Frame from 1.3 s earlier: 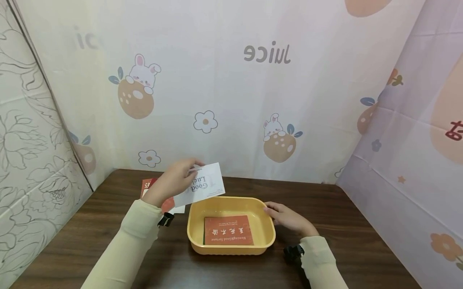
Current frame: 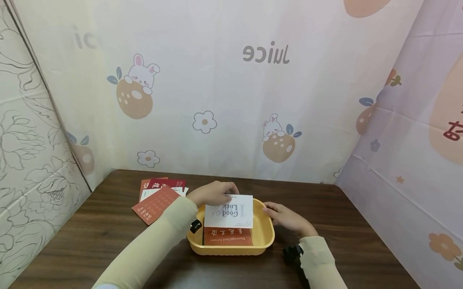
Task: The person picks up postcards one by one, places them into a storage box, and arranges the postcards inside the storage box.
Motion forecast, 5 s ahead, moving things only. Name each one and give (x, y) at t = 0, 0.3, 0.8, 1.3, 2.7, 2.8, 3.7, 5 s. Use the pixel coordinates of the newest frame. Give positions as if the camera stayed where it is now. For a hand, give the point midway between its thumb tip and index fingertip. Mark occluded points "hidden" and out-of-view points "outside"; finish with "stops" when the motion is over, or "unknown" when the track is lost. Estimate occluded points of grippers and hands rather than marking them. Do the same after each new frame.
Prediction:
white "Good Luck" postcard: (229, 211) (228, 216) (230, 228) stops
left hand: (242, 199) (240, 205) (239, 218) (236, 224) (238, 217) (238, 214) (211, 187) (161, 198)

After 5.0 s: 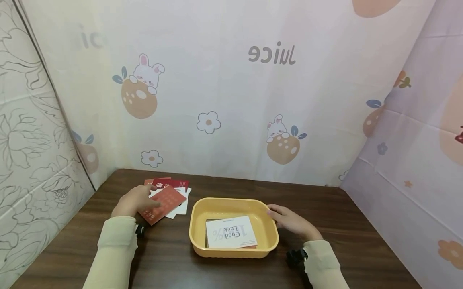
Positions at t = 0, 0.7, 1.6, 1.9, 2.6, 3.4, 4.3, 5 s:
orange-red patterned postcard: (162, 204) (162, 205) (164, 199) (166, 192) (176, 179) (211, 193) (229, 216) (230, 223)
left hand: (164, 199) (161, 207) (158, 189) (159, 180) (168, 168) (206, 182) (232, 201) (234, 207)

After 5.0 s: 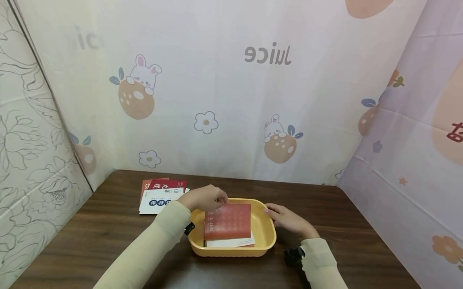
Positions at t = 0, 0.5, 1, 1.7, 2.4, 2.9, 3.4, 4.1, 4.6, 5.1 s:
orange-red patterned postcard: (228, 222) (229, 228) stops
left hand: (231, 206) (231, 217) (233, 226) (231, 229) (233, 221) (233, 207) (216, 190) (191, 186) (179, 192) (175, 201)

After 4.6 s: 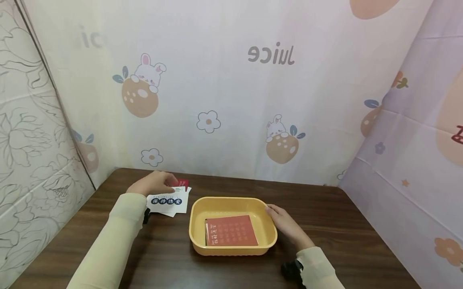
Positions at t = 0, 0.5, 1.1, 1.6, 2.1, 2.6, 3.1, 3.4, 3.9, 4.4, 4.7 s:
white postcard with four blue circles: (165, 201) (165, 201) (164, 197) (163, 197) (163, 197) (165, 194) (166, 190) (166, 180) (173, 170) (188, 170) (200, 176)
left hand: (181, 190) (177, 199) (176, 200) (175, 200) (177, 198) (179, 190) (179, 183) (178, 170) (182, 160) (196, 162) (209, 168)

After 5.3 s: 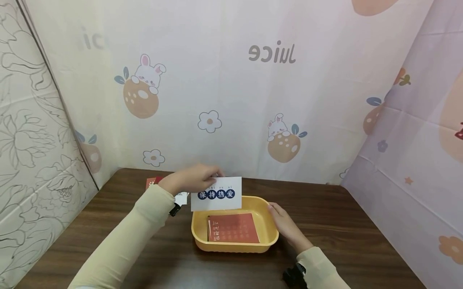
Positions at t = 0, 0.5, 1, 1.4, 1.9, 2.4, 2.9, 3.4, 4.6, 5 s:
white postcard with four blue circles: (216, 194) (227, 208) (233, 217) (235, 226) (235, 229) stops
left hand: (226, 181) (237, 196) (244, 207) (244, 215) (243, 219) (240, 223) (239, 224) (241, 223) (223, 190) (202, 184)

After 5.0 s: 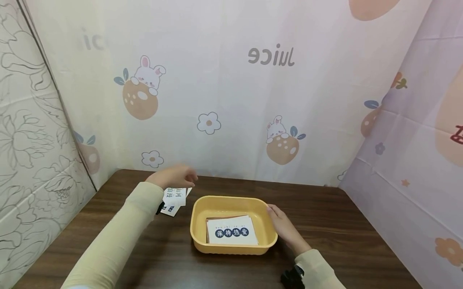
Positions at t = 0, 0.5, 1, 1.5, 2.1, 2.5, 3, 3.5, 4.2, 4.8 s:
white postcard with dark green Chinese characters: (171, 197) (171, 197) (171, 197) (165, 195) (163, 195) (164, 193) (164, 193) (163, 193) (167, 185) (176, 177)
left hand: (201, 185) (184, 186) (174, 191) (172, 196) (171, 197) (172, 195) (171, 189) (172, 183) (173, 174) (180, 166)

